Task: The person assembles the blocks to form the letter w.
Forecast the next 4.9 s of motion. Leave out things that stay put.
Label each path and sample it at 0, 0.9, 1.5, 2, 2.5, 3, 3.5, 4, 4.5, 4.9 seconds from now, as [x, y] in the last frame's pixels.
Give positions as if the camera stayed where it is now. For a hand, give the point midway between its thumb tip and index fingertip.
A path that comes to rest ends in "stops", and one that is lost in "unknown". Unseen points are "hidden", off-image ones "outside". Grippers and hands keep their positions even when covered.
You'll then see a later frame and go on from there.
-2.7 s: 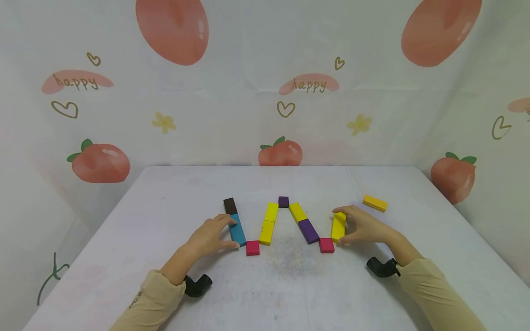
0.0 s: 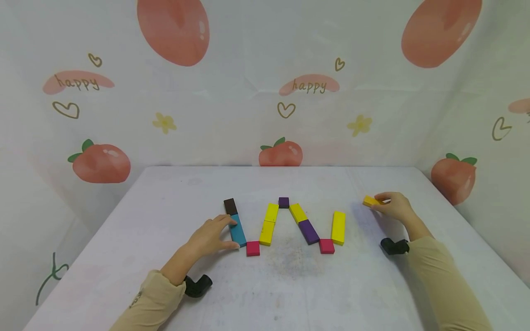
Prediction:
short orange-yellow block: [373, 202] [367, 199] [354, 197] [348, 197] [343, 200] [341, 201] stops
right hand: [374, 203] [367, 200] [355, 199] [348, 198] [344, 199] [342, 200] stops

